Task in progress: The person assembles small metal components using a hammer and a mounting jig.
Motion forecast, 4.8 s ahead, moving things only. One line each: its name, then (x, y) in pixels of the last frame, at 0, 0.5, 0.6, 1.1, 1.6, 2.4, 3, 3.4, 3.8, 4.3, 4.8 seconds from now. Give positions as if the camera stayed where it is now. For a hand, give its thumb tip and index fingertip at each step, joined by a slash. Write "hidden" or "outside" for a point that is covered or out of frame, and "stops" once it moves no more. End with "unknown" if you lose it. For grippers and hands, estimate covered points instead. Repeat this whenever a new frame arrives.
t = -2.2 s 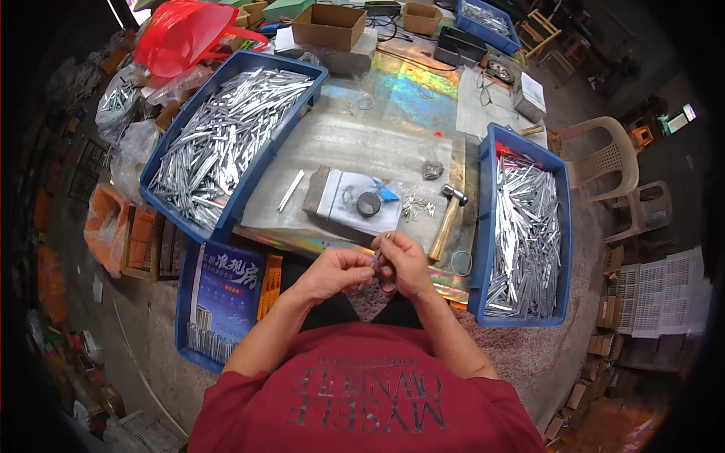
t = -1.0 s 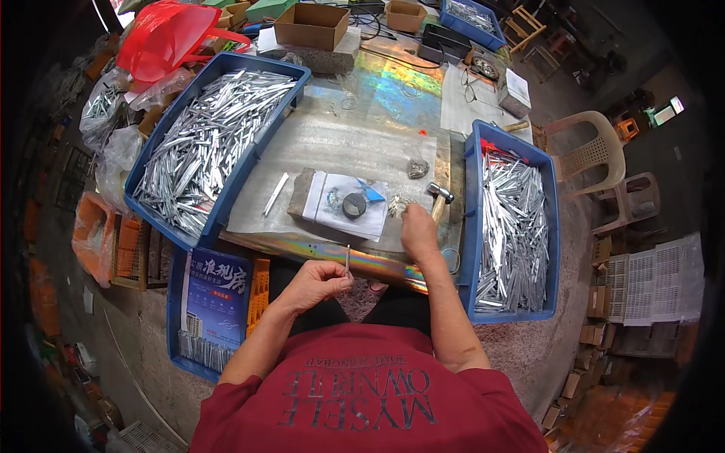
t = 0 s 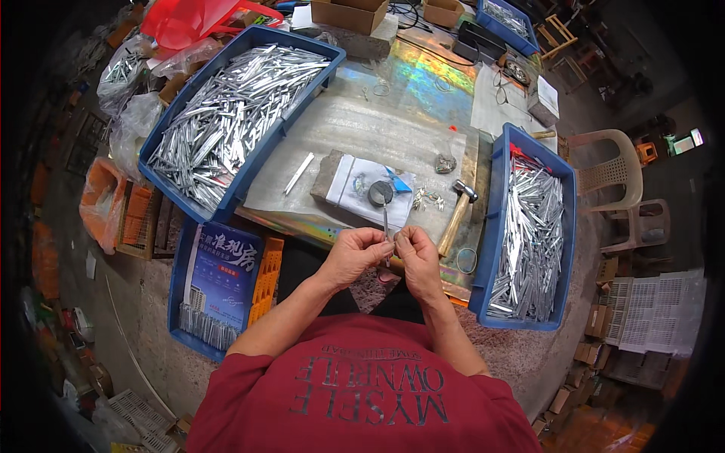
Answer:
slim silver metal tweezers: (386, 224) (385, 228) (382, 226) (357, 214) (358, 221) (354, 170) (358, 173) (359, 174) (383, 186) (375, 195) (381, 202)
left hand: (394, 243)/(395, 246) (386, 246)/(385, 249) (385, 244)/(385, 247) (366, 220)/(368, 222) (369, 227)/(371, 226) (366, 179)/(366, 177) (369, 181)/(369, 180) (369, 183)/(369, 181) (380, 189)/(380, 184) stops
right hand: (399, 236)/(396, 240) (392, 243)/(396, 243) (394, 240)/(396, 243) (393, 237)/(387, 249) (391, 237)/(384, 247) (393, 241)/(383, 242) (395, 242)/(386, 245) (395, 242)/(386, 245) (412, 194)/(406, 193) (380, 196)/(381, 188) (389, 228)/(394, 208)

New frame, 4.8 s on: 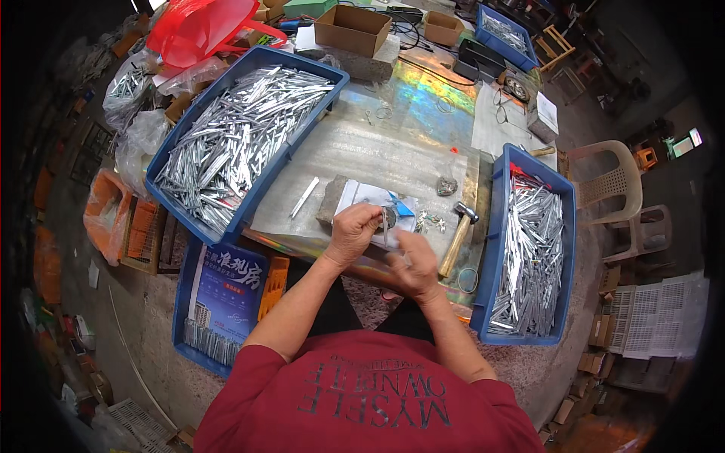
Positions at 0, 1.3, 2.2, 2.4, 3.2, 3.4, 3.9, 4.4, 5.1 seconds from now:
slim silver metal tweezers: (385, 225) (391, 231) (388, 227) (389, 227) (394, 260) (397, 264) (374, 253) (301, 192) (302, 195)
left hand: (381, 215)/(381, 212) (386, 217)/(386, 213) (384, 218)/(383, 213) (385, 217)/(384, 212) (395, 259)/(396, 249) (396, 264)/(395, 256) (374, 257)/(371, 254) (298, 199)/(291, 200) (249, 177)/(243, 176)
right hand: (393, 251)/(398, 231) (442, 260)/(446, 227) (464, 237)/(469, 220) (461, 238)/(461, 228) (395, 261)/(399, 248) (398, 265)/(401, 257) (410, 251)/(400, 244) (416, 256)/(407, 249) (413, 260)/(405, 256)

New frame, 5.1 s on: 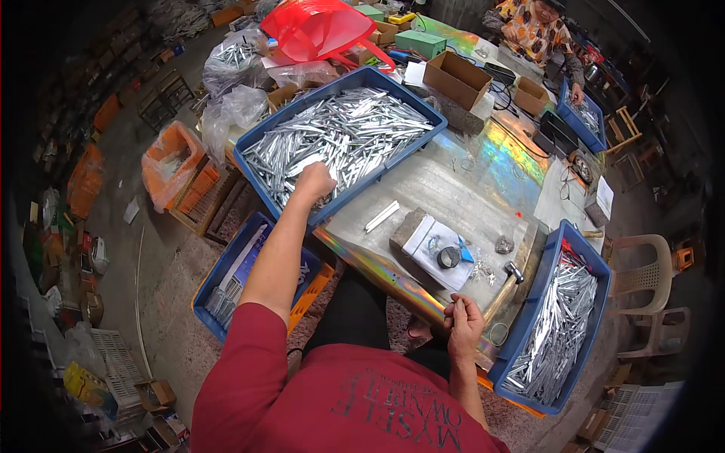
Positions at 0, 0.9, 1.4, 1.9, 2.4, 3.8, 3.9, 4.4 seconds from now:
slim silver metal tweezers: hidden (330, 175) (409, 254) (431, 279) (421, 271) (437, 283) stops
left hand: (332, 183)/(326, 180) (334, 183)/(333, 182) (411, 251)/(412, 247) (435, 289)/(439, 287) (426, 283)/(425, 286) (439, 299)/(440, 300) (442, 298)/(442, 301) (437, 293)/(435, 298)
right hand: (460, 300)/(454, 295) (458, 304)/(451, 300) (433, 298)/(425, 293) (445, 301)/(435, 306) (485, 277)/(485, 276) (460, 292)/(454, 294) (451, 294)/(445, 297) (443, 300)/(439, 304)

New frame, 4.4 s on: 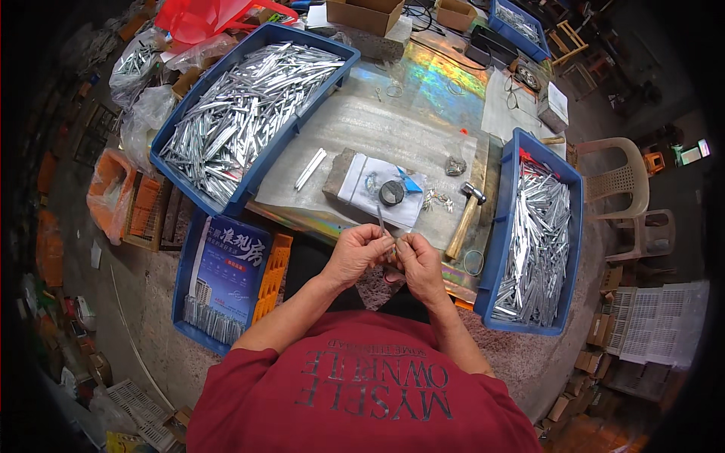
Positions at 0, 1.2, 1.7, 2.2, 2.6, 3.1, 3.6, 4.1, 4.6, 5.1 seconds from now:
wooden-handled hammer: (464, 219) (464, 219) (464, 219) (464, 219) (464, 219) (464, 219) (464, 219) (471, 217) (450, 200) (497, 182)
slim silver metal tweezers: (383, 225) (367, 214) (363, 170) (366, 170) (391, 184) (387, 196) (393, 199) (397, 200) stops
left hand: (390, 237)/(390, 242) (379, 221)/(381, 222) (377, 178)/(378, 179) (379, 179)/(379, 178) (391, 188)/(389, 184) (389, 187)/(389, 183) (390, 187)/(388, 184) stops

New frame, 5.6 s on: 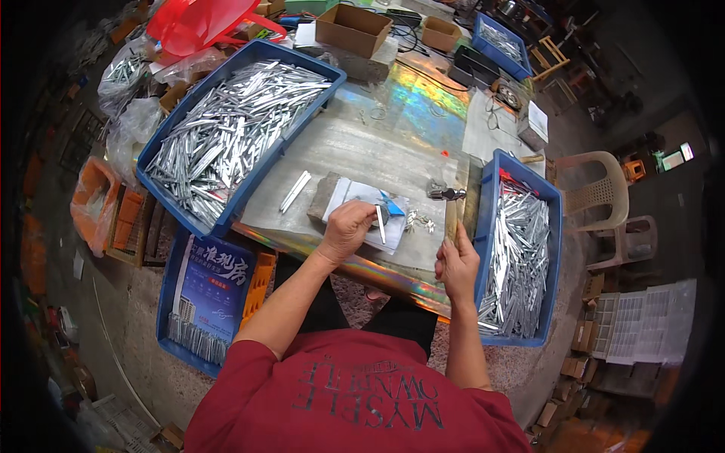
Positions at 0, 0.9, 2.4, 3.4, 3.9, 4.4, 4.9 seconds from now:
wooden-handled hammer: (450, 224) (447, 240) stops
slim silver metal tweezers: (381, 224) (388, 244) (289, 184) stops
slim silver metal tweezers: hidden hidden hidden (260, 186) (357, 243) stops
left hand: (377, 215)/(374, 211) (382, 240)/(381, 235) (284, 186)/(277, 189) (253, 170)/(256, 172) (359, 243)/(361, 242) (362, 253)/(364, 254) (363, 257)/(363, 259)
right hand: (445, 242)/(455, 219) (402, 257)/(411, 239) (404, 260)/(398, 252) (397, 266)/(391, 262) (368, 270)/(363, 272) (421, 231)/(422, 230) (415, 228)/(415, 226)

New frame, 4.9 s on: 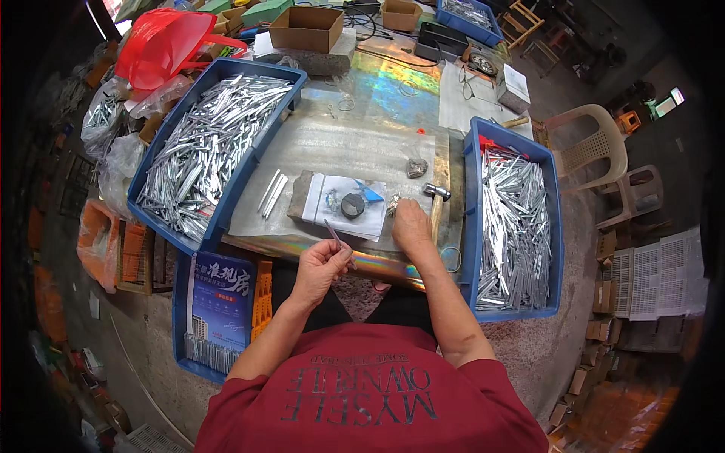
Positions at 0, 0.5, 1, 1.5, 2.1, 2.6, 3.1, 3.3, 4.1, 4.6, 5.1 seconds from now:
slim silver metal tweezers: (335, 238) (347, 243) (352, 240) (351, 240) (333, 236) (333, 237) (329, 240) (335, 246) (327, 190) (346, 195) (349, 199)
left hand: (348, 249)/(349, 251) (355, 253)/(359, 256) (362, 254)/(366, 258) (360, 253)/(363, 256) (342, 240)/(347, 242) (340, 240)/(344, 242) (344, 245)/(346, 242) (347, 250)/(350, 247) (340, 196)/(341, 195) (351, 198)/(347, 194) (356, 202)/(352, 200)
right hand: (403, 212)/(403, 210) (402, 223)/(401, 227) (371, 249)/(369, 252) (369, 252)/(372, 258) (369, 251)/(366, 261) (368, 249)/(363, 260) (369, 248)/(365, 261) (367, 248)/(363, 259) (379, 250)/(369, 251) (392, 230)/(383, 231) (349, 194)/(351, 190)

